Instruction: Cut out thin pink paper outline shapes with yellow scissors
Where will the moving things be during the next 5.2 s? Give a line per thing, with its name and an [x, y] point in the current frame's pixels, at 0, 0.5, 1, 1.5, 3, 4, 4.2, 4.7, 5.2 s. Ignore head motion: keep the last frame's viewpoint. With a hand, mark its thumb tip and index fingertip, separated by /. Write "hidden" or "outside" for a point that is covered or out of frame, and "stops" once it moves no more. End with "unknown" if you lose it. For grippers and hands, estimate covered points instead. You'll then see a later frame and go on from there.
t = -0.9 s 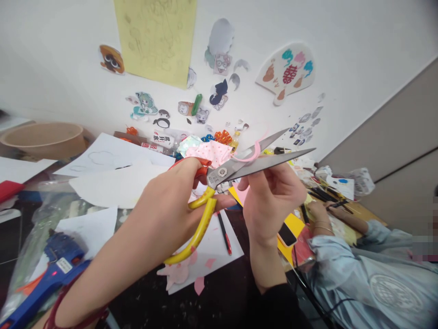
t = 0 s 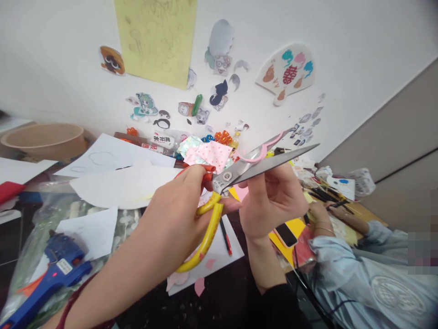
left hand: [229, 196]/[207, 194] [230, 198]/[209, 196] [231, 198]/[208, 199] [223, 194]/[201, 194] [232, 197]/[198, 196] [226, 203]/[206, 200] [223, 205]/[206, 201] [225, 205]/[208, 201] [231, 200]/[203, 200]
right hand: [254, 166]/[251, 171] [256, 168]/[258, 164] [256, 168]/[260, 163] [256, 162]/[254, 161] [254, 161]/[254, 167] [262, 163]/[260, 163] [262, 162]/[260, 163] [262, 165]/[266, 159] [262, 161]/[264, 163]

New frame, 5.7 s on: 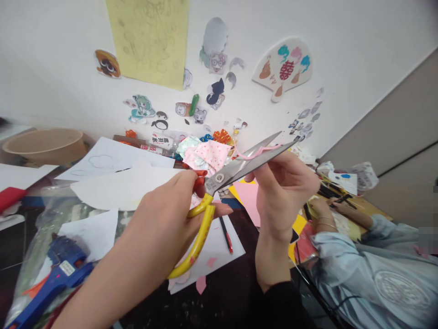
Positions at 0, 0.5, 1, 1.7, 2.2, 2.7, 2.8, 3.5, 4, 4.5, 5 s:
scissors with yellow and red handles: [219, 177] [220, 177] [220, 178] [219, 178] [219, 178] [219, 179] [219, 179] [190, 156] [176, 143] [180, 149] [188, 172]
thin pink paper outline: [258, 153] [255, 151] [257, 151] [256, 152] [262, 150] [265, 151] [265, 151] [252, 154] [213, 173] [246, 156] [254, 161]
left hand: [221, 200]/[198, 200] [222, 201]/[200, 202] [222, 201]/[201, 203] [224, 199]/[199, 202] [225, 200]/[198, 204] [224, 201]/[195, 208] [223, 201]/[193, 209] [201, 175]/[180, 188] [204, 164]/[183, 177] [183, 170]/[170, 160] [178, 193]/[165, 180]
right hand: [255, 160]/[256, 162] [254, 159]/[254, 159] [254, 159]/[256, 157] [256, 159]/[260, 158] [256, 156]/[260, 158] [256, 156]/[260, 155] [255, 156]/[259, 154] [246, 160]/[251, 157] [214, 189]/[216, 188] [235, 168]/[238, 165] [240, 171]/[244, 169]

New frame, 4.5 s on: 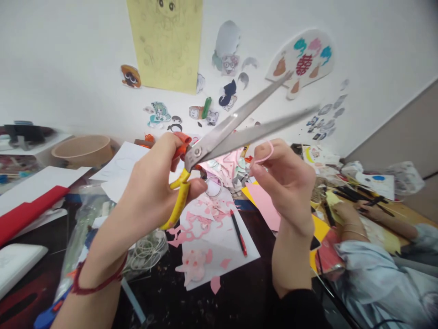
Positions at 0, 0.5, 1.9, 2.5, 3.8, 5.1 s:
scissors with yellow and red handles: [197, 152] [204, 173] [213, 177] [214, 178] [214, 176] [218, 174]
thin pink paper outline: [263, 157] [272, 162] [253, 166] [253, 167] [255, 166] [255, 155]
left hand: [200, 171]/[188, 162] [195, 193]/[183, 181] [205, 200]/[192, 187] [206, 200]/[189, 189] [206, 199]/[188, 189] [216, 197]/[193, 184]
right hand: [251, 169]/[255, 166] [256, 172]/[260, 170] [245, 176]/[246, 176] [243, 177]/[245, 175] [245, 174]/[249, 172] [248, 167]/[251, 173]

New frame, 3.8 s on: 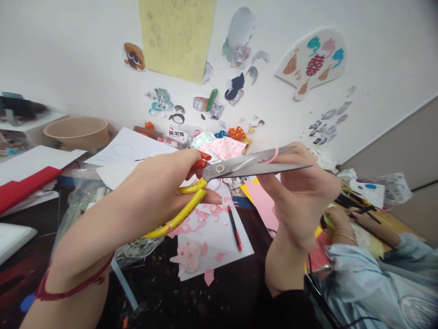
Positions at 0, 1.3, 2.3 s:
scissors with yellow and red handles: [220, 168] [225, 166] [231, 167]
thin pink paper outline: [268, 159] [270, 147] [276, 143]
left hand: [210, 191]/[192, 179] [221, 190]/[198, 175] [226, 189]/[201, 183]
right hand: [255, 167]/[262, 165] [260, 160]/[264, 166] [262, 158]/[264, 170]

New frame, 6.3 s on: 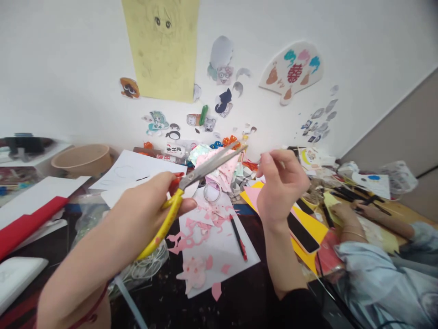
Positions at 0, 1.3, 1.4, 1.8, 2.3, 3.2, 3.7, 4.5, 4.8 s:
scissors with yellow and red handles: hidden [192, 168] [189, 167] [176, 169] [168, 166] [181, 209] [195, 248] [179, 262] [179, 262]
thin pink paper outline: [256, 164] [232, 184] [226, 184] [207, 188] [211, 194] [258, 164] [195, 210] [179, 246] [179, 245]
right hand: [262, 157]/[263, 159] [237, 192]/[240, 195] [234, 190]/[236, 191] [219, 193]/[208, 177] [221, 194]/[221, 200] [250, 179]/[251, 183] [193, 216]/[195, 219] [181, 243]/[180, 248] [179, 247]/[179, 251]

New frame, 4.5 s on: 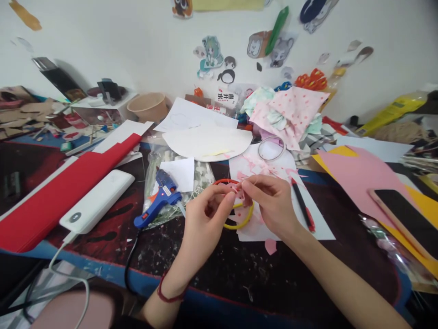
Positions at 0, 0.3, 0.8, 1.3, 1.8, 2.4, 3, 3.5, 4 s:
thin pink paper outline: [238, 187] [239, 188] [237, 192] [237, 195] [235, 195] [228, 185] [235, 188] [234, 193] [236, 194]
left hand: [235, 193]/[236, 196] [237, 190]/[236, 199] [236, 191]/[238, 199] [234, 191]/[235, 205] [238, 193]/[241, 202] [229, 190]/[219, 203] [236, 190]/[226, 204] [246, 195]/[237, 204] [181, 203]/[172, 194]
right hand: [241, 185]/[240, 190] [238, 189]/[238, 193] [239, 191]/[237, 194] [241, 191]/[239, 195] [243, 195]/[239, 197] [237, 186]/[236, 185] [252, 183]/[253, 183] [239, 207]/[236, 205] [243, 197]/[244, 196]

